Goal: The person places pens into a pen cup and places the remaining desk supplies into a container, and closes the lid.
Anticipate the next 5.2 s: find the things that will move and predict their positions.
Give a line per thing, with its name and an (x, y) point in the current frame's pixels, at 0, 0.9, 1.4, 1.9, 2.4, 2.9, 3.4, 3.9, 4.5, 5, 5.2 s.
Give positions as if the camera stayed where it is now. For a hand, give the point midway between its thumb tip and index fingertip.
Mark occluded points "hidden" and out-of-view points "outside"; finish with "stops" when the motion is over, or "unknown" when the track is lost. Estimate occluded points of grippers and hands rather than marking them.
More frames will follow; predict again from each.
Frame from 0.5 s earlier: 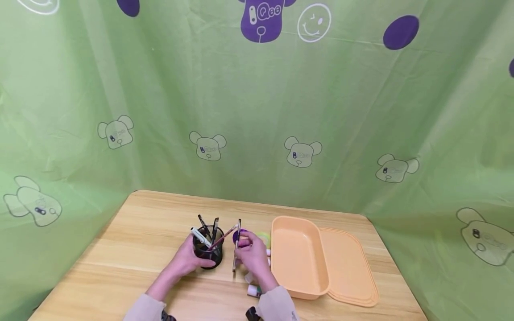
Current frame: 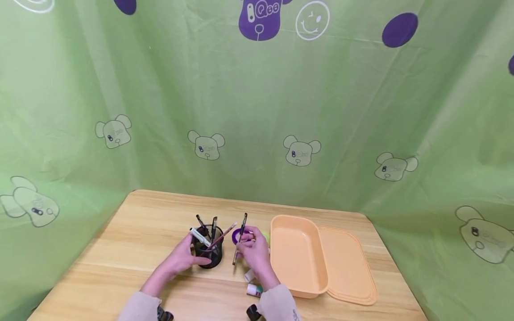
black pen: (240, 238) (244, 228) (241, 228) (241, 228) (234, 231) (225, 238) (220, 243) (219, 244) (219, 241) (214, 236) (213, 235)
right hand: (252, 235) (258, 225) (255, 224) (255, 224) (249, 227) (240, 234) (236, 235) (238, 235) (252, 225) (293, 219) (307, 220)

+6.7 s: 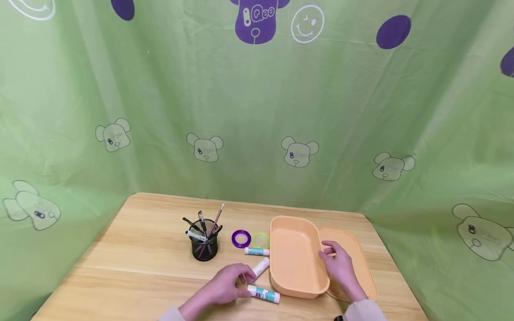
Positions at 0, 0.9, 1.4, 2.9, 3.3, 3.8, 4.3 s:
white and teal glue stick: (263, 293) (264, 295) (262, 292) (277, 261) (294, 259) (308, 269) (310, 275)
left hand: (267, 286) (269, 291) (268, 288) (281, 259) (298, 257) (312, 265) (314, 272)

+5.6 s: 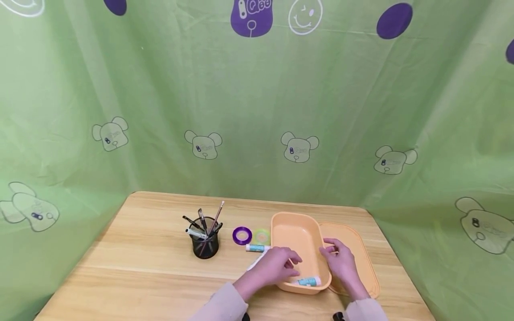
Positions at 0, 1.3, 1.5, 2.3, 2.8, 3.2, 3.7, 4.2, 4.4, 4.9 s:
purple tape roll: (242, 235) (242, 235) (243, 235) (243, 233) (249, 226) (264, 220) (288, 223) (298, 229) (297, 231) (298, 235)
left hand: (312, 265) (259, 228) (259, 231) (260, 232) (265, 223) (280, 218) (303, 220) (311, 225) (311, 226) (309, 231)

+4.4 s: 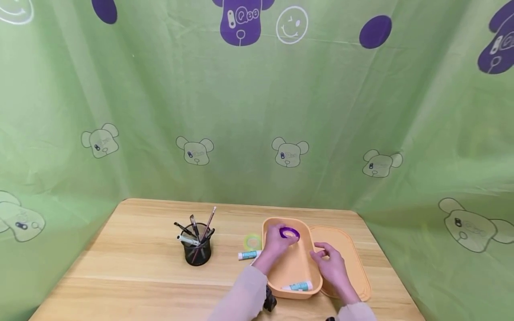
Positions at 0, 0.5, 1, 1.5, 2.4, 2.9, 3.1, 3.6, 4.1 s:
left hand: (302, 230) (301, 234) (304, 238) (303, 241) (301, 240) (301, 240) (301, 234) (306, 219) (284, 211)

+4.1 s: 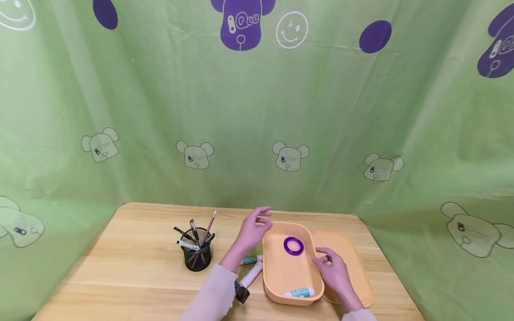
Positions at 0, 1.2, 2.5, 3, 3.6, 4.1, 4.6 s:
yellow-green tape roll: (253, 246) (253, 246) (253, 246) (253, 239) (252, 230) (262, 232) (278, 240)
left hand: (285, 215) (265, 237) (267, 246) (267, 238) (266, 227) (276, 230) (292, 238)

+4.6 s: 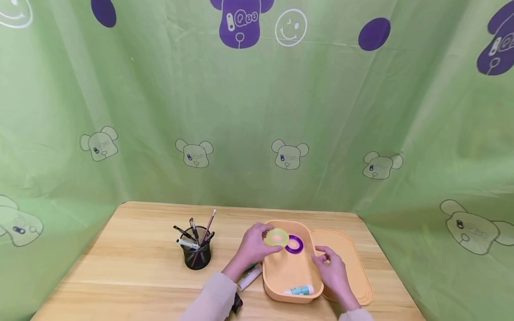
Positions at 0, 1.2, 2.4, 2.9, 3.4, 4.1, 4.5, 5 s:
yellow-green tape roll: (277, 238) (299, 258) (297, 263) stops
left hand: (291, 236) (311, 253) (308, 258) (307, 258) (310, 252) (296, 237) (270, 240) (257, 260)

